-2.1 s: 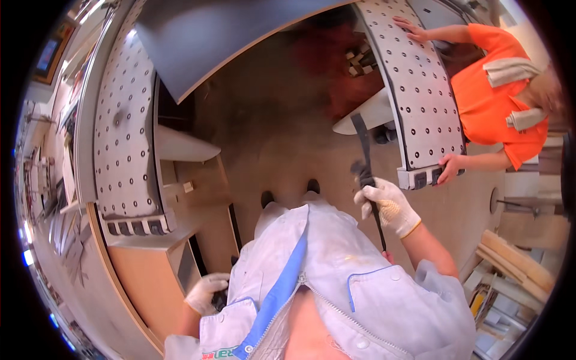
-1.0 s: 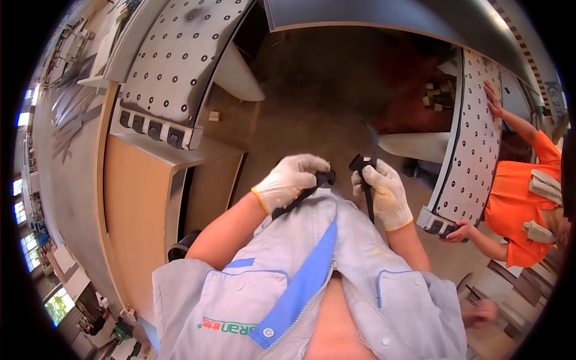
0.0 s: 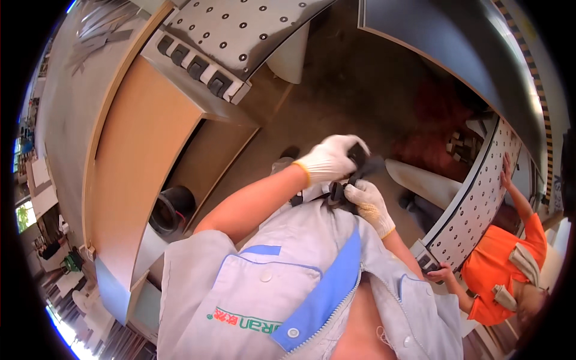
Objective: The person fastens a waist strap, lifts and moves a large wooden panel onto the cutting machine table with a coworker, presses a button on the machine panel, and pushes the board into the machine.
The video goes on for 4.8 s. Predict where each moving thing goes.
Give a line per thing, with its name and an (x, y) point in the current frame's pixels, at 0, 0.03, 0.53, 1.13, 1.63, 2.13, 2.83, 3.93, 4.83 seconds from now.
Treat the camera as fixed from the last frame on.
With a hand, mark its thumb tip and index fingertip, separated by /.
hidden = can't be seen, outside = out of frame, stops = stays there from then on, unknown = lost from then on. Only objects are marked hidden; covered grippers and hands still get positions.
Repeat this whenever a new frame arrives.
left hand: (354, 164)/(363, 154) (342, 160)/(347, 148) (296, 188)/(299, 188) (294, 183)/(299, 178) (313, 194)/(318, 188) (315, 197)/(320, 195) (307, 200)/(302, 200) (243, 208)/(245, 207) (301, 220)/(306, 217)
right hand: (345, 190)/(333, 189) (347, 189)/(334, 188) (348, 185)/(336, 186) (349, 196)/(336, 193) (362, 180)/(356, 185) (336, 185)/(335, 194) (325, 192)/(319, 194) (346, 261)/(350, 252) (367, 243)/(366, 238)

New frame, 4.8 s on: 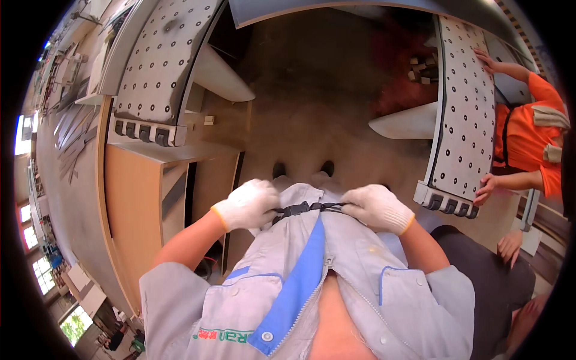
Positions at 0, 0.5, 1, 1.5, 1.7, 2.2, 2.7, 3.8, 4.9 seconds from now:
left hand: (271, 214)/(276, 209) (225, 242)/(229, 236) (229, 242)/(233, 235) (236, 237)/(239, 227) (232, 228)/(238, 220) (235, 201)/(241, 194) (232, 198)/(237, 190) (206, 192)/(210, 186) (230, 180)/(234, 180)
right hand: (347, 210)/(347, 205) (336, 235)/(331, 229) (324, 230)/(325, 220) (327, 220)/(330, 211) (326, 226)/(327, 217) (322, 217)/(324, 210) (317, 223)/(315, 212) (324, 253)/(323, 249) (344, 264)/(345, 256)

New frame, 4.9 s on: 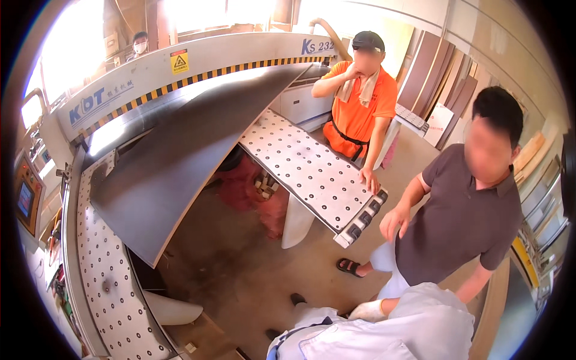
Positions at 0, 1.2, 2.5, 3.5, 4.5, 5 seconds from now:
large dark wooden panel: (180, 148) (158, 169) (179, 172) (175, 200) (177, 181) (186, 181)
left hand: outside (148, 252)/(152, 258) (185, 285)/(187, 286) (202, 293)/(211, 296) (125, 242)/(117, 241) (112, 229)/(102, 230)
right hand: (364, 318)/(359, 315) (188, 226)/(191, 236) (204, 251)/(210, 255) (211, 273)/(228, 277) (208, 285)/(226, 292) (215, 291)/(230, 302)

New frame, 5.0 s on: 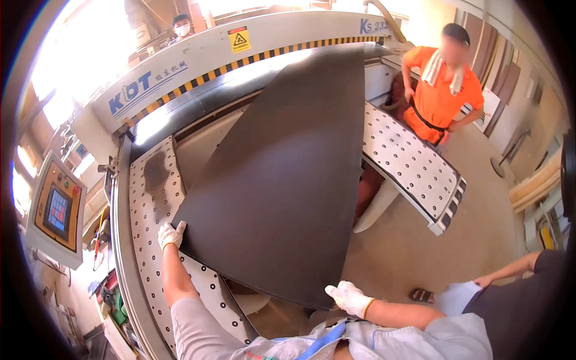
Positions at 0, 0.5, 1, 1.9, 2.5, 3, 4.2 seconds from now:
large dark wooden panel: (288, 166) (332, 167) (396, 178) (447, 236) (469, 261) (474, 305) hidden
left hand: (185, 223)/(169, 224) (217, 251)/(200, 257) (301, 302)/(283, 303) outside outside outside unknown
right hand: (328, 288)/(338, 296) (394, 277)/(388, 289) (458, 274)/(455, 281) (485, 293)/(480, 294) (501, 293)/(495, 293) (507, 310)/(501, 311) unknown

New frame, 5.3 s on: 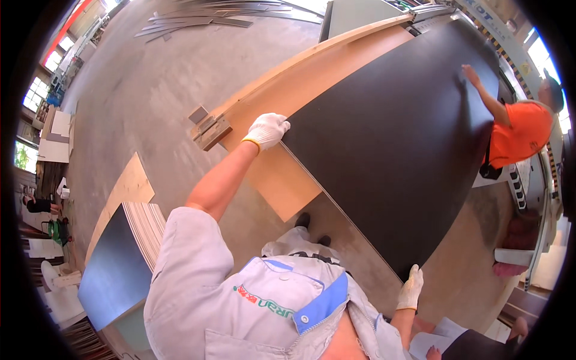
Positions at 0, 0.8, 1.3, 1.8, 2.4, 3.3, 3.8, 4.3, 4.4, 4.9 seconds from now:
large dark wooden panel: (419, 121) (445, 106) (416, 117) (398, 110) (384, 107) (417, 102) (427, 88) (427, 91) (422, 90) (388, 108)
left hand: (288, 123)/(285, 125) (254, 133)/(252, 128) (217, 122)/(223, 122) (201, 135)/(213, 136) (254, 178)/(231, 149) (254, 177)/(235, 147) (283, 101)/(266, 96) (284, 102)/(266, 98) (282, 103)/(264, 99) (315, 157)/(306, 135)
right hand: (417, 266)/(412, 264) (398, 271)/(392, 277) (395, 280)/(385, 281) (383, 278)/(375, 280) (380, 269)/(371, 271) (375, 270)/(376, 266) (375, 262)/(379, 264) (375, 262)/(378, 267) (375, 262)/(378, 267) (382, 256)/(383, 252)

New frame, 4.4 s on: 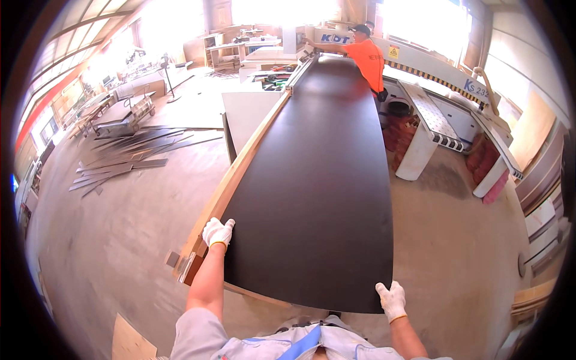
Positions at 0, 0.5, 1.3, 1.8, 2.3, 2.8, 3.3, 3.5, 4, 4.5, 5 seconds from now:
large dark wooden panel: (324, 150) (309, 180) (317, 190) (331, 165) (330, 159) (322, 156) (320, 159) (326, 164) (332, 168) (330, 176) (312, 180)
left hand: (232, 221)/(216, 224) (280, 247)/(264, 235) (252, 273)/(227, 282) (250, 275)/(225, 280) (235, 223)/(215, 223) (227, 220)/(216, 224) (228, 223)/(214, 221) (230, 227)/(218, 225) (242, 249)/(229, 240) (243, 252)/(235, 250) (245, 252)/(233, 244)
right hand: (378, 285)/(385, 286) (380, 276)/(380, 275) (379, 278)/(378, 276) (377, 282)/(381, 282) (380, 277)/(382, 283) (387, 274)/(386, 285) (386, 272)/(386, 285) (384, 278)/(390, 286) (381, 290)/(386, 297) (383, 287)/(387, 293) (386, 286)/(386, 291)

